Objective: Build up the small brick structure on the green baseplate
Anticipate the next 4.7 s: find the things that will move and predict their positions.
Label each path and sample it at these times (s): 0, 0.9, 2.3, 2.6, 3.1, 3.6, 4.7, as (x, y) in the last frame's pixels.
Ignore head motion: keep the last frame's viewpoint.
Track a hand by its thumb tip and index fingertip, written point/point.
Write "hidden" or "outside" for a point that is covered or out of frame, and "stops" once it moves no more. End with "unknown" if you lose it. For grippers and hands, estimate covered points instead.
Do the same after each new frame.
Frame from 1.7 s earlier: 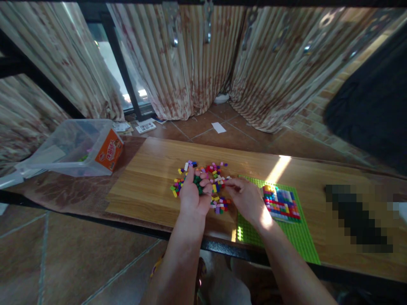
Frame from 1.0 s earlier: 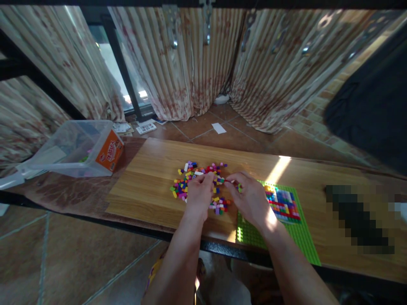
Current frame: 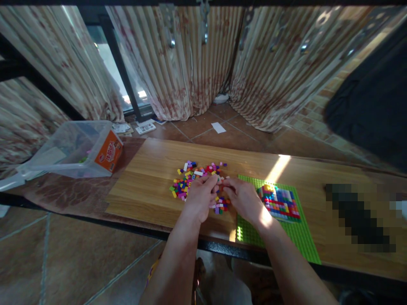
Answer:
handful of dark green bricks: hidden (212, 186) (199, 183) (202, 183) (193, 184) (180, 184) (184, 185)
left hand: (220, 174)/(218, 184) (218, 175)/(218, 183) (214, 178)/(213, 186) (217, 179)/(215, 186) (201, 174)/(197, 181) (184, 168)/(187, 172) (185, 169)/(189, 174)
right hand: (225, 187)/(219, 185) (226, 181)/(223, 181) (220, 186)/(216, 173) (220, 186)/(213, 179) (222, 188)/(217, 184) (210, 191)/(203, 191) (223, 211)/(219, 212)

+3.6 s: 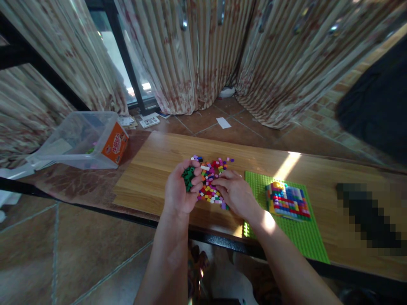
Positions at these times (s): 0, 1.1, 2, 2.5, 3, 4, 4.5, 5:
handful of dark green bricks: (188, 177) (192, 179) (212, 186) (183, 178) (167, 179) (188, 179) (181, 179) (169, 178)
left hand: (192, 161)/(196, 165) (193, 163)/(197, 167) (209, 168)/(216, 174) (181, 165)/(184, 165) (164, 167)/(165, 166) (185, 168)/(187, 166) (178, 167)/(179, 164) (166, 167)/(166, 165)
right hand: (217, 186)/(210, 186) (231, 207)/(227, 207) (225, 182)/(217, 179) (220, 194)/(217, 196) (217, 193)/(217, 197) (196, 173)/(190, 172) (206, 168)/(200, 166) (205, 177)/(203, 177)

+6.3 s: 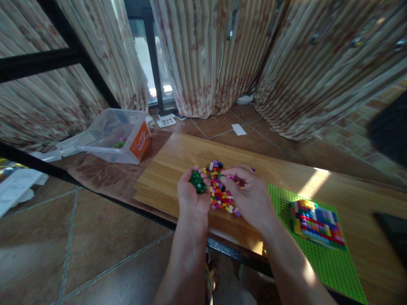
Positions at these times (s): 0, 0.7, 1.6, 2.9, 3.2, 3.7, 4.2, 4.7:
handful of dark green bricks: (197, 182) (190, 181) (202, 180) (224, 181) (214, 177) (195, 177) (191, 178) (196, 178)
left hand: (195, 171)/(196, 169) (186, 170)/(187, 167) (198, 162)/(203, 171) (236, 177)/(239, 185) (226, 171)/(226, 180) (197, 163)/(202, 166) (191, 159)/(199, 165) (197, 161)/(204, 167)
right hand: (224, 179)/(219, 176) (225, 183)/(220, 184) (232, 188)/(231, 183) (240, 178)/(238, 173) (238, 176)/(235, 173) (229, 183)/(225, 182) (219, 195)/(212, 193) (221, 191)/(220, 191)

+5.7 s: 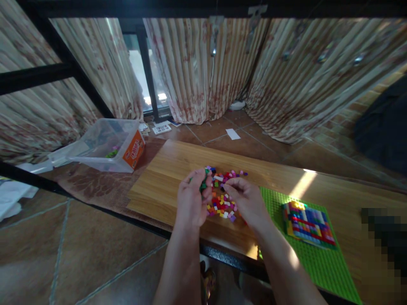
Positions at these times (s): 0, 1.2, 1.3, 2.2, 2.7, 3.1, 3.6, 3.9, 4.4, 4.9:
handful of dark green bricks: (204, 182) (171, 184) (170, 184) (174, 184) (180, 185) stops
left hand: (209, 169)/(208, 178) (169, 168)/(175, 169) (169, 168)/(174, 169) (173, 167)/(179, 171) (181, 169)/(184, 172) stops
right hand: (224, 186)/(224, 188) (218, 186)/(211, 187) (220, 188)/(212, 188) (222, 189)/(223, 192) (218, 190)/(215, 189) (217, 191)/(208, 192) (215, 187)/(208, 190) (216, 187)/(210, 186) (221, 186)/(216, 184) (221, 187)/(214, 185)

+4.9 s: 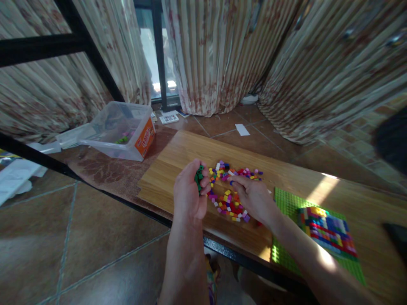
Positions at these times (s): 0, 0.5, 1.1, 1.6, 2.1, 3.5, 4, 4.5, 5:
handful of dark green bricks: (198, 178) (197, 177) (197, 178) (203, 179) (207, 180) (188, 177) (188, 178) (190, 177) (192, 177)
left hand: (201, 161)/(204, 166) (199, 161)/(202, 166) (198, 162)/(202, 166) (206, 161)/(208, 167) (211, 164)/(213, 169) (188, 160)/(190, 165) (188, 160)/(191, 165) (190, 161)/(193, 165) (193, 160)/(195, 165)
right hand: (235, 184)/(227, 181) (220, 179)/(214, 180) (226, 180)/(223, 182) (264, 185)/(267, 184) (256, 186)/(252, 180) (209, 184)/(210, 191) (213, 190)/(212, 192) (219, 185)/(217, 188) (218, 186)/(219, 187)

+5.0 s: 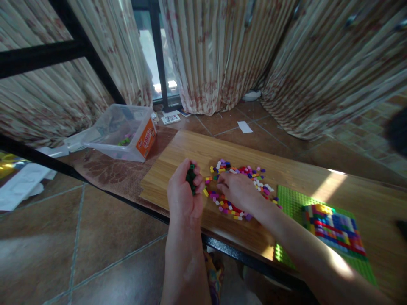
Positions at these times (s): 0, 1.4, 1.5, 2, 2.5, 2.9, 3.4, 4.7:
handful of dark green bricks: (191, 176) (193, 177) (193, 176) (193, 177) (193, 177) (196, 177) (208, 178) (244, 189)
few small dark green bricks: hidden (255, 187) (250, 182) (252, 186) (255, 189) (258, 199) hidden hidden
left hand: (191, 160)/(194, 164) (194, 158)/(197, 165) (194, 158)/(197, 165) (193, 158)/(196, 164) (194, 159)/(197, 165) (197, 160)/(200, 164) (209, 163)/(214, 166) (250, 172)/(250, 179)
right hand: (219, 185)/(220, 186) (248, 176)/(246, 178) (248, 177)/(246, 176) (215, 180)/(215, 178) (246, 177)/(251, 184) (247, 183)/(247, 183) (244, 178)/(242, 178) (261, 177)/(257, 181)

